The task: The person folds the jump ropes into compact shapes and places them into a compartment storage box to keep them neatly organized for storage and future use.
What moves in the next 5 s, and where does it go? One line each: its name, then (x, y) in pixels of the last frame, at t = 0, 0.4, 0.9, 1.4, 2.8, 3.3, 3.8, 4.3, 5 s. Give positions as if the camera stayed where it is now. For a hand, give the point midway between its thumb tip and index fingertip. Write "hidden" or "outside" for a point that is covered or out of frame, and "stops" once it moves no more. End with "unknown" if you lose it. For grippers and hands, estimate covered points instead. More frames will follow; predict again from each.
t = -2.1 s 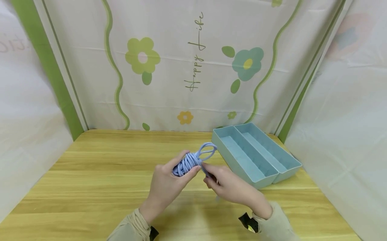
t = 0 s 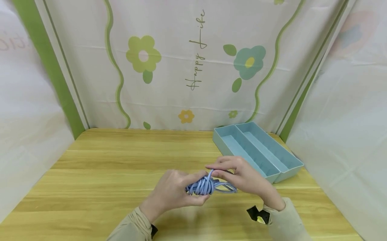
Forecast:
light blue coiled jump rope: (204, 185) (205, 184) (196, 169) (191, 163) (194, 168) (196, 168) (193, 166) (192, 165) (194, 169)
left hand: (208, 188) (211, 184) (202, 171) (197, 163) (198, 166) (199, 168) (197, 165) (198, 164) (200, 168)
right hand: (210, 174) (213, 175) (217, 160) (220, 151) (216, 158) (217, 160) (211, 161) (216, 155) (214, 165)

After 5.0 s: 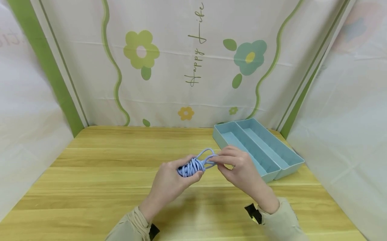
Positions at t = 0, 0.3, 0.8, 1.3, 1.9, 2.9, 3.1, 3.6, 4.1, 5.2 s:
light blue coiled jump rope: (193, 167) (192, 170) (192, 173) (188, 166) (186, 160) (183, 159) (184, 160) (188, 161) (187, 158) (166, 146)
left hand: (200, 166) (198, 169) (198, 175) (192, 167) (188, 157) (185, 155) (186, 155) (189, 154) (186, 152) (158, 143)
right hand: (213, 163) (211, 166) (208, 171) (207, 164) (203, 175) (211, 171) (219, 163) (226, 157) (223, 159) (214, 166)

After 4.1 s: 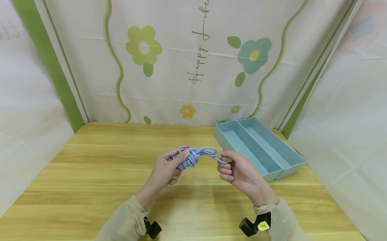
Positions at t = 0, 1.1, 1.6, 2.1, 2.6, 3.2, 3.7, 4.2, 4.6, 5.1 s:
light blue coiled jump rope: (189, 157) (168, 144) (165, 142) (168, 144) (168, 143) (173, 145) (181, 149) (190, 152) (192, 150) (196, 152)
left hand: (188, 151) (160, 141) (156, 138) (162, 139) (160, 139) (165, 140) (176, 142) (184, 146) (186, 147) (189, 149)
right hand: (226, 158) (216, 165) (204, 179) (187, 204) (194, 189) (203, 172) (207, 168) (211, 147) (208, 147) (207, 151)

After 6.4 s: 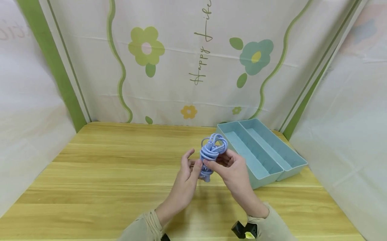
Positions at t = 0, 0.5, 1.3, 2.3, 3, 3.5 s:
light blue coiled jump rope: (211, 154) (219, 153) (240, 150) (254, 149) (251, 153) hidden
left hand: (197, 155) (193, 153) (175, 150) (171, 153) (173, 154) unknown
right hand: (208, 158) (217, 153) (238, 149) (251, 147) (251, 155) unknown

